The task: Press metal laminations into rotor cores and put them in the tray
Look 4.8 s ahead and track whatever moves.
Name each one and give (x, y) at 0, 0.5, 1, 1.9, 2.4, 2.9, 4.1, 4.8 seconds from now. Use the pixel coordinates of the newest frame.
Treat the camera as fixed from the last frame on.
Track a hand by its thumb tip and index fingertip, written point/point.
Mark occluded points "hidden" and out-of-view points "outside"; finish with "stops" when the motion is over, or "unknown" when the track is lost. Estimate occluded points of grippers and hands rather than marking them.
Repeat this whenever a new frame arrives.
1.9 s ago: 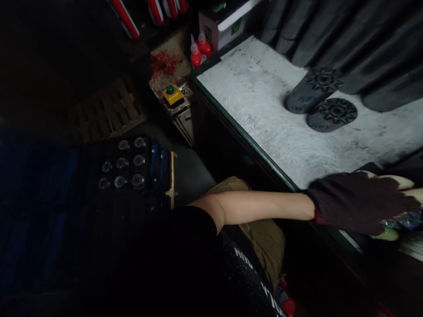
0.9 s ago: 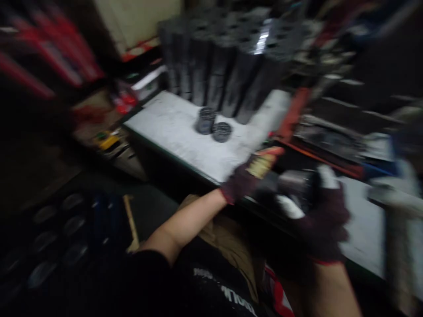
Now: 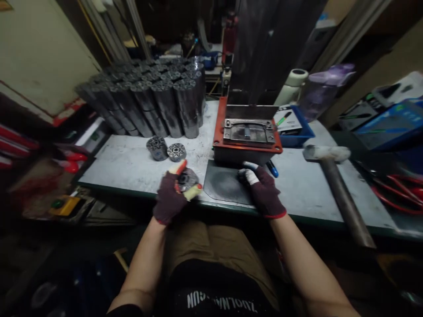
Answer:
round slotted metal rotor core: (187, 180) (125, 170) (122, 169) stops
round slotted metal rotor core: (156, 144) (156, 144) (162, 150) (230, 178) (228, 177) (228, 176) (230, 177) (227, 181)
left hand: (197, 185)/(184, 162) (147, 166)/(127, 153) (176, 154)/(157, 138) (237, 188)/(234, 163) (235, 185)/(231, 161) (234, 184)/(230, 161) (236, 187)/(232, 162) (233, 184)/(233, 169)
right hand: (244, 171)/(241, 164) (234, 177)/(231, 170) (232, 179)/(228, 171) (240, 176)/(237, 172) (237, 161)/(237, 151) (239, 168)/(236, 163) (238, 170)/(235, 171) (239, 177)/(234, 172)

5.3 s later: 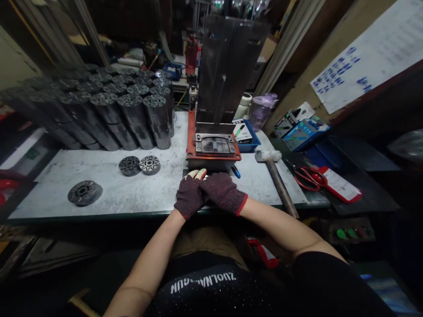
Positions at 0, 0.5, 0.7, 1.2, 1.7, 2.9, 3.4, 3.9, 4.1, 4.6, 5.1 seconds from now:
right hand: (205, 185)/(203, 182) (208, 186)/(206, 185) (204, 181)/(202, 177) (210, 156)/(210, 152) (212, 183)/(207, 177) (207, 180)/(206, 172) (210, 164)/(208, 158) (205, 174)/(205, 169) (208, 156)/(212, 143) (208, 188)/(205, 182) (209, 155)/(212, 143)

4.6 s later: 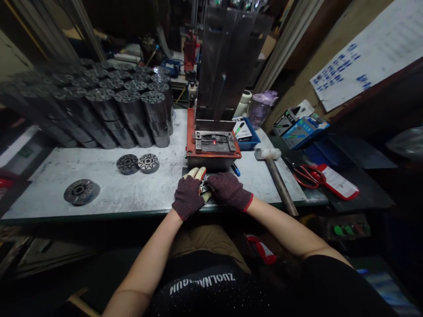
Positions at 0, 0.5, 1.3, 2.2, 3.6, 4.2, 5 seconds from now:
left hand: (210, 191)/(204, 169) (209, 189)/(211, 175) (208, 190)/(203, 169) (208, 189)/(201, 168) (205, 192)/(202, 169) (208, 188)/(208, 173) (209, 190)/(208, 171)
right hand: (208, 186)/(205, 180) (208, 152)/(212, 140) (205, 173)/(204, 167) (205, 179)/(203, 172) (204, 185)/(201, 180) (207, 151)/(211, 143) (208, 163)/(210, 150)

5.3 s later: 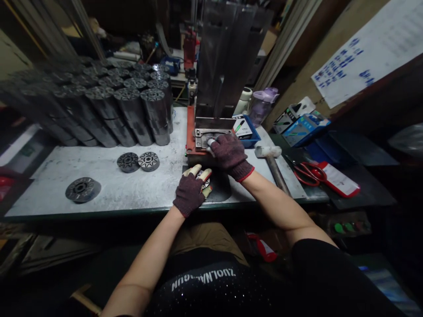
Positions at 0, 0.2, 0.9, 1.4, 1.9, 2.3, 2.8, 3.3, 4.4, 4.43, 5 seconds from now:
left hand: (208, 186)/(208, 169) (208, 187)/(202, 166) (207, 188)/(201, 166) (209, 187)/(203, 167) (206, 189)/(203, 166) (209, 189)/(202, 167) (205, 189)/(203, 168) (207, 188)/(201, 166) (215, 181)/(207, 180) (216, 182)/(207, 179) (207, 188)/(201, 168)
right hand: (208, 148)/(210, 145) (210, 167)/(207, 162) (201, 175)/(201, 173) (210, 151)/(210, 149) (204, 179)/(201, 171) (206, 149)/(207, 140) (203, 184)/(200, 180) (208, 171)/(207, 167) (218, 168)/(212, 166) (218, 168)/(212, 166) (208, 183)/(207, 180)

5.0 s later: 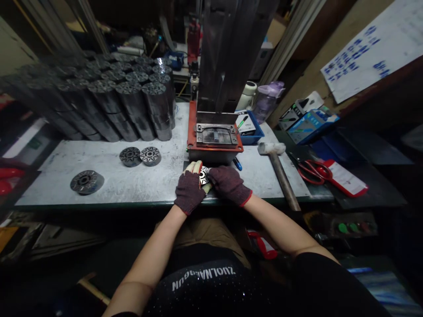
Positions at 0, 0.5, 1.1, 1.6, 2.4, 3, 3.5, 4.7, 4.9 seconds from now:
left hand: (208, 183)/(202, 162) (210, 183)/(205, 161) (208, 185)/(205, 162) (209, 182)/(211, 167) (208, 182)/(199, 163) (208, 183)/(203, 162) (209, 183)/(205, 161) (210, 182)/(210, 165) (210, 181)/(209, 164)
right hand: (209, 178)/(208, 175) (210, 148)/(214, 135) (206, 181)/(204, 177) (210, 145)/(214, 132) (206, 171)/(205, 162) (210, 165)/(209, 160) (205, 165)/(205, 157) (208, 147)/(213, 133) (209, 142)/(211, 138)

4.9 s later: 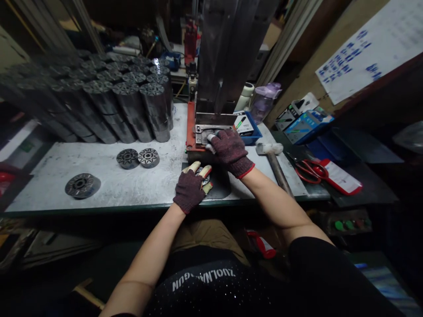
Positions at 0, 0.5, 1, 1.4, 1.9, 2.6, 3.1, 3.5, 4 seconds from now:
round slotted metal rotor core: (82, 186) (82, 186) (82, 186) (82, 186) (82, 186) (82, 186) (82, 186) (82, 186) (70, 189)
round slotted metal rotor core: (205, 180) (201, 181) (201, 178) (202, 175) (201, 180) (200, 181) (201, 182) (142, 188) (138, 190)
left hand: (209, 183)/(208, 166) (206, 185)/(202, 163) (208, 180)/(202, 164) (208, 175)/(202, 163) (206, 183)/(202, 164) (177, 166)/(187, 160) (207, 188)/(196, 165) (151, 191)/(135, 172) (101, 180)/(82, 171)
right hand: (208, 144)/(210, 140) (207, 185)/(204, 181) (205, 170)/(205, 160) (208, 144)/(210, 140) (204, 180)/(200, 175) (194, 189)/(204, 167) (215, 172)/(211, 167) (208, 178)/(206, 172) (207, 179)/(205, 174)

